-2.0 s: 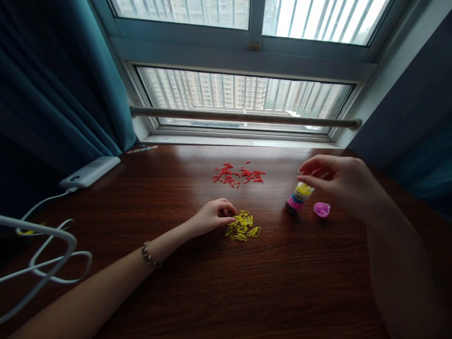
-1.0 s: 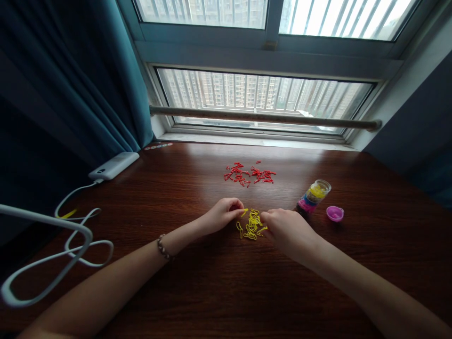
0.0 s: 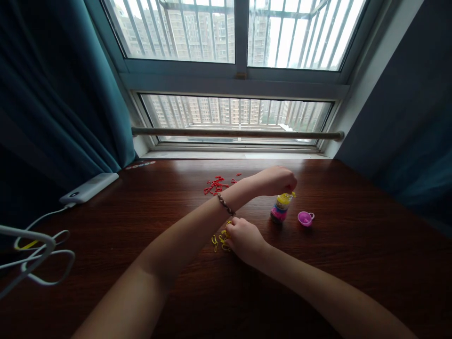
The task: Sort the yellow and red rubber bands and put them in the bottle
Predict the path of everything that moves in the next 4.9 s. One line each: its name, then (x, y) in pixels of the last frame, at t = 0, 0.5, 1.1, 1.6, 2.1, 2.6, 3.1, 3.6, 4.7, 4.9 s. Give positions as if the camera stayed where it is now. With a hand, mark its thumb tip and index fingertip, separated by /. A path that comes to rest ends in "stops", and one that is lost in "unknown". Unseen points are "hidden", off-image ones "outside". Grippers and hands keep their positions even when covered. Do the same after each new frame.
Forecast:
bunch of yellow rubber bands: hidden hidden hidden hidden hidden hidden hidden hidden (248, 200) (286, 179)
left hand: (289, 190)/(290, 194) (287, 193)/(288, 195) (286, 189)/(290, 194) (282, 204)/(290, 187) (284, 206)/(291, 197) (284, 205)/(292, 196) (239, 211)/(242, 209) (223, 236)/(223, 229) (224, 232)/(224, 233) (224, 232)/(224, 232)
right hand: (228, 238)/(229, 234) (229, 238)/(227, 231) (229, 238)/(229, 235) (281, 208)/(286, 219) (293, 187)/(296, 188) (334, 174)/(337, 171) unknown

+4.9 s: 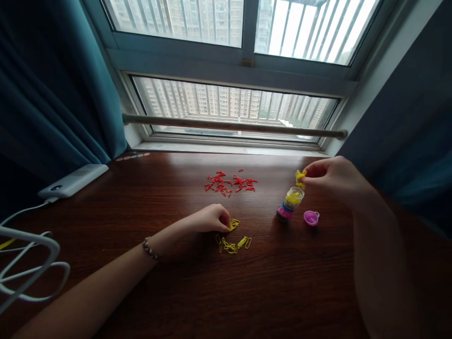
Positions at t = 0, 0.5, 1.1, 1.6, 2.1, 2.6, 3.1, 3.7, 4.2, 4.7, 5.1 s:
bunch of yellow rubber bands: (300, 178) (295, 191) (297, 193) (296, 193) (296, 193) hidden hidden hidden hidden hidden hidden
bunch of yellow rubber bands: (233, 224) (235, 223) (234, 224) (235, 224) (235, 224) (237, 226) (235, 205) (234, 200) (236, 199) (301, 189) (300, 193)
left hand: (230, 231)/(229, 232) (231, 231)/(229, 232) (231, 231)/(229, 232) (232, 232)/(230, 229) (235, 231)/(239, 220) (232, 224)/(235, 228) (233, 209)/(233, 207) (234, 206)/(233, 200) (239, 200)/(239, 197) (296, 190)/(298, 187) (300, 190)/(301, 193)
right hand: (298, 181)/(298, 181) (298, 191)/(297, 190) (302, 194)/(299, 196) (299, 192)/(302, 191) (298, 190)/(302, 189) (262, 199)/(262, 202) (245, 205)/(243, 207) (234, 204)/(236, 205) (251, 202)/(247, 200) (291, 201)/(302, 181) (291, 201)/(298, 185)

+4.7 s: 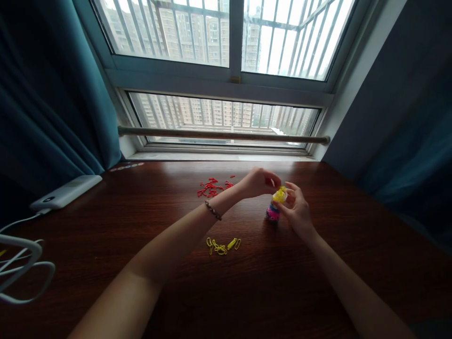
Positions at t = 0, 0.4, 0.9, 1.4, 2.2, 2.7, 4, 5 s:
cluster of yellow rubber bands: (223, 247) (223, 247) (223, 247) (223, 247) (224, 248) (222, 249) (280, 191) hidden
small pinch of yellow rubber bands: hidden hidden hidden hidden hidden hidden (219, 238) (225, 254)
left hand: (278, 192)/(280, 189) (282, 192)/(283, 195) (279, 214)/(274, 204) (281, 201)/(282, 196) (207, 254)/(218, 241) (213, 247)/(214, 246) (221, 240)/(218, 238) (221, 256)/(221, 255)
right hand: (275, 202)/(285, 184) (275, 202)/(282, 187) (271, 206)/(281, 187) (274, 203)/(282, 188) (243, 246)/(234, 244) (227, 243)/(228, 245) (283, 189)/(285, 190) (282, 189)/(281, 190)

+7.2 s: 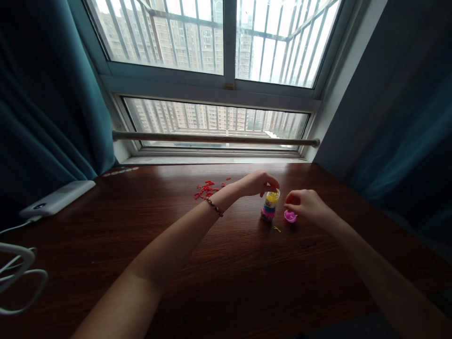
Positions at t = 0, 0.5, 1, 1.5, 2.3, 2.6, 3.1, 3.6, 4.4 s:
small clear plastic bottle: (270, 205) (270, 205) (272, 203) (269, 205) (272, 203) (273, 202) (279, 201) stops
left hand: (276, 192)/(278, 193) (268, 192)/(269, 181) (275, 215)/(273, 203) (275, 216)/(272, 204) (274, 219)/(271, 202) (274, 219)/(270, 202) (260, 208)/(260, 201) (203, 188)/(199, 183) (199, 182)/(203, 187)
right hand: (285, 205)/(284, 204) (282, 221)/(280, 221) (280, 193)/(274, 194) (279, 207)/(269, 193) (274, 202)/(279, 181) (269, 207)/(282, 186) (274, 203)/(288, 184) (227, 193)/(231, 185) (219, 186)/(216, 188)

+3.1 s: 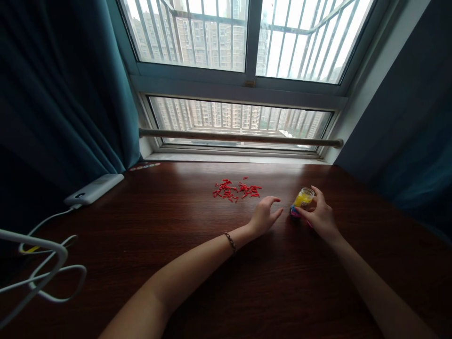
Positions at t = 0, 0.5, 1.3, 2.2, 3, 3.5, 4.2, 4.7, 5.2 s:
pile of red rubber bands: (237, 190) (235, 190) (228, 191) (235, 198) (231, 210) (233, 220) (233, 220) (236, 217) (239, 220)
left hand: (282, 209)/(281, 202) (221, 185)/(217, 180) (219, 179)/(222, 184) (235, 203)/(234, 205) (219, 182)/(229, 189) (236, 194)/(242, 198) (234, 187)/(237, 184) (233, 210)/(236, 209) (234, 216)/(241, 212)
right hand: (297, 206)/(313, 186) (247, 192)/(250, 184) (237, 184)/(234, 186) (239, 201)/(238, 200) (237, 200)/(232, 196) (245, 188)/(239, 191) (234, 191)/(230, 194) (248, 208)/(243, 204) (258, 201)/(251, 204)

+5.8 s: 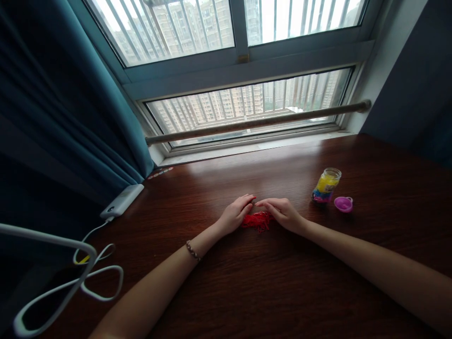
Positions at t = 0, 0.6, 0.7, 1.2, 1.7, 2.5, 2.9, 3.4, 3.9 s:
small clear plastic bottle: (326, 186) (326, 186) (326, 186) (326, 186) (324, 186) (314, 191) stops
left hand: (252, 206)/(256, 197) (239, 198)/(240, 205) (241, 201)/(240, 210) (243, 201)/(245, 205) (248, 210)/(251, 210) (247, 233)/(249, 215) (252, 228)/(250, 225) stops
right hand: (266, 205)/(256, 206) (261, 214)/(253, 216) (263, 209)/(255, 207) (267, 202)/(263, 205) (322, 182)/(321, 173) (301, 182)/(297, 170) (263, 238)/(262, 231) (271, 217)/(269, 219) (272, 208)/(270, 208)

